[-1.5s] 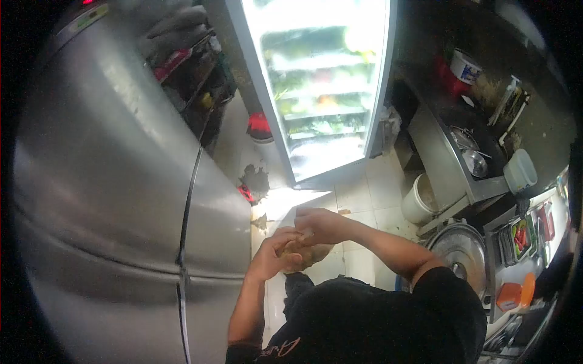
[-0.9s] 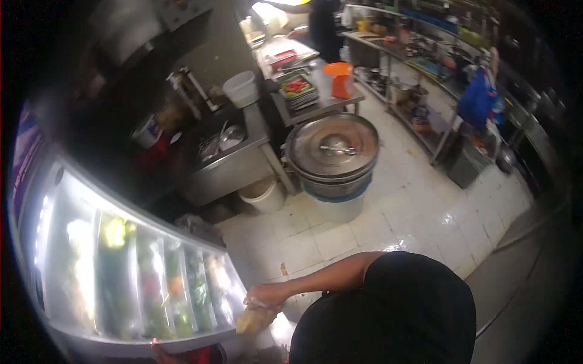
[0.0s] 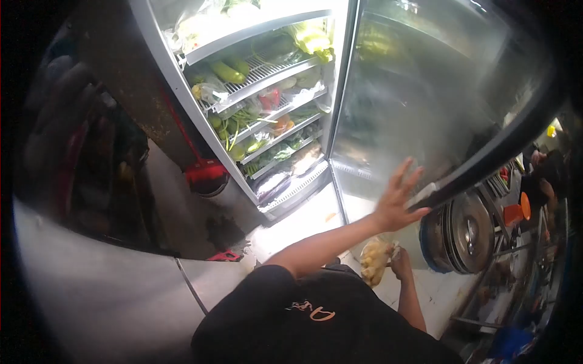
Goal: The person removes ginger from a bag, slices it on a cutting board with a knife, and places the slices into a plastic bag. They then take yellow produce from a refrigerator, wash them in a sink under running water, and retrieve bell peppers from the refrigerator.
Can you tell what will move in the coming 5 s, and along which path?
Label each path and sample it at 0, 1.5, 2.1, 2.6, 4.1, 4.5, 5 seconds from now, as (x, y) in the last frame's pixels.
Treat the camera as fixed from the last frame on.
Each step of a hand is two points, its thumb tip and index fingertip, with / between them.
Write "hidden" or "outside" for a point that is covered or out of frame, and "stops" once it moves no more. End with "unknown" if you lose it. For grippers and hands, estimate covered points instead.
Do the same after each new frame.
plastic bag of ginger: (375, 259) (269, 61) stops
glass refrigerator door: (428, 105) (393, 116) stops
handful of yellow tomatoes: hidden hidden hidden (304, 147) (305, 136) (317, 142) (367, 213)
clear plastic bag of yellow tomatoes: (281, 126) (280, 128) (285, 127) (285, 128) (287, 118) (286, 127) (297, 122)
left hand: (420, 209)/(417, 169) (291, 134)/(287, 132) (284, 130)/(276, 133) (282, 129)/(277, 130) (317, 139)/(306, 129) (276, 140)/(273, 141) (283, 135)/(276, 129)
right hand: (388, 246)/(386, 250) (297, 126)/(295, 125) (290, 123)/(289, 128) (301, 138)/(298, 141) (311, 132)/(306, 130) (324, 135)/(319, 132) (373, 204)/(367, 199)

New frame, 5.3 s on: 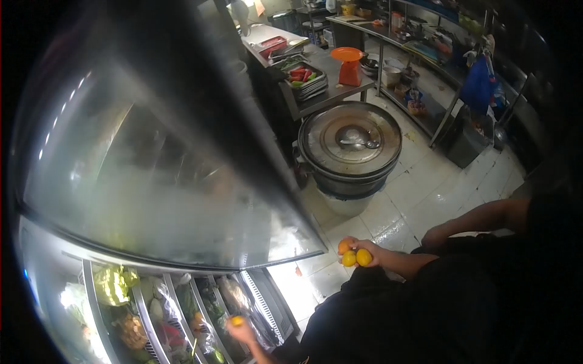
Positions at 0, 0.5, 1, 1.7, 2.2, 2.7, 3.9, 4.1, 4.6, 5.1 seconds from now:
glass refrigerator door: (155, 173) (186, 269) (146, 299) (146, 299) (146, 299) hidden hidden hidden hidden hidden
handful of yellow tomatoes: (353, 254) (373, 170) (297, 165) (218, 137) (199, 133) (192, 135) (201, 135) stops
single yellow tomato: (237, 321) hidden hidden hidden hidden (144, 108) hidden hidden hidden hidden
white faucet handle: hidden (160, 61) (160, 61) (149, 72) (143, 78) stops
left hand: (242, 320)/(234, 318) (334, 235)/(327, 232) (249, 216)/(248, 214) (147, 72)/(140, 78) (141, 81)/(140, 79) (147, 98)/(148, 103) (197, 127)/(198, 129) (198, 127)/(200, 131) (200, 126)/(199, 126) (194, 131)/(194, 133)
right hand: (350, 245)/(342, 239) (376, 158)/(364, 155) (297, 152)/(287, 151) (218, 128)/(216, 128) (198, 125)/(199, 126) (192, 126)/(193, 126) (200, 127)/(201, 128) stops

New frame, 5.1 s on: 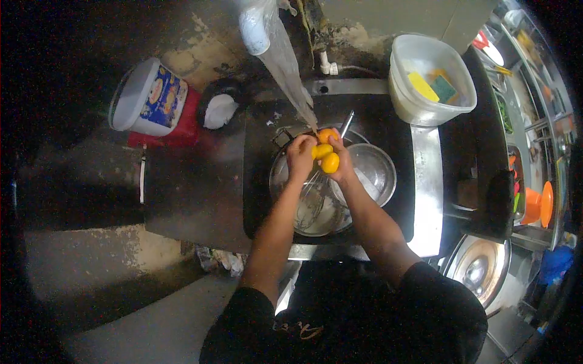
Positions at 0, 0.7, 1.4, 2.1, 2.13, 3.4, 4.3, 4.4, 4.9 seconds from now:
handful of yellow tomatoes: (326, 151) (334, 147) (329, 157) (317, 141) (317, 141) (324, 139) (314, 132) (318, 136) (320, 141)
left hand: (316, 140)/(312, 137) (336, 131)/(332, 125) (330, 119)/(320, 116) (315, 131)/(316, 127) (312, 129)/(315, 126) (314, 124)/(314, 122) (304, 127)/(318, 122) (306, 127)/(317, 123) (309, 128)/(317, 127)
right hand: (332, 137)/(332, 129) (339, 130)/(334, 127) (339, 138)/(323, 146) (329, 128)/(313, 128) (330, 126)/(314, 128) (343, 121)/(323, 124) (313, 126)/(318, 124) (319, 123)/(319, 125) (324, 129)/(322, 131)

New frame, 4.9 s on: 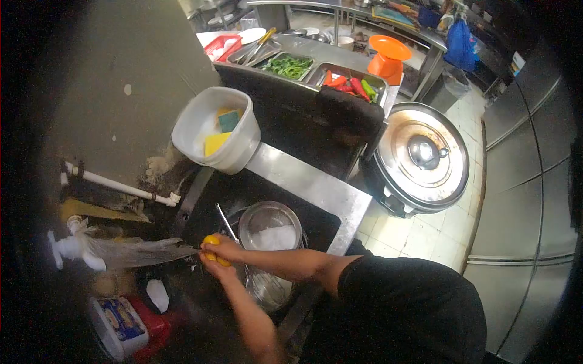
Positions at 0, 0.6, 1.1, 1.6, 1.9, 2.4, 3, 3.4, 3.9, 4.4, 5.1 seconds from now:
glass refrigerator door: hidden hidden hidden outside outside outside outside (295, 294) stops
handful of yellow tomatoes: (214, 249) (355, 88) (353, 84) (364, 90) (364, 90) (364, 90) (364, 90) hidden hidden hidden hidden
left hand: (200, 250)/(206, 243) (345, 113)/(318, 91) (354, 194)/(339, 189) (413, 308)/(412, 310) outside unknown
right hand: (203, 243)/(208, 243) (353, 95)/(357, 76) (360, 100)/(359, 76) (416, 144)/(406, 130) (431, 253)/(420, 253) (454, 237)/(444, 235) (461, 299)/(454, 298) (441, 272)/(433, 275) (443, 266)/(439, 262) (409, 311)/(400, 307) outside

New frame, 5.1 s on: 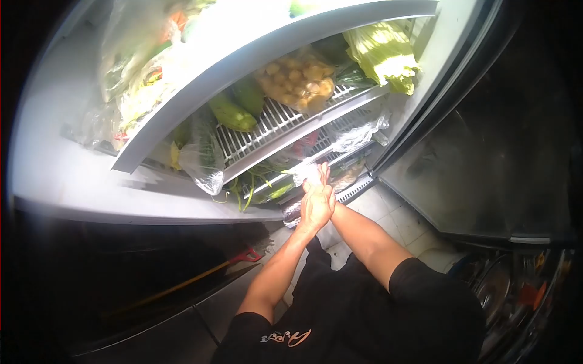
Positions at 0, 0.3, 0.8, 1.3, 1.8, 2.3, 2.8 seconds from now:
clear plastic bag of yellow tomatoes: (310, 174) (335, 168) (360, 224) (395, 173) (391, 219) (372, 193) (371, 211)
left hand: (332, 192)/(328, 190) (311, 212)/(305, 201) (337, 196)/(370, 200) (354, 214)/(387, 231) (374, 251)/(383, 214) (339, 210)/(370, 195) (381, 234)/(364, 194)
right hand: (303, 179)/(308, 166) (333, 177)/(333, 168) (381, 200)/(372, 185) (393, 198)/(390, 173) (391, 203)/(392, 190) (405, 204)/(403, 191) (382, 223)/(376, 214)

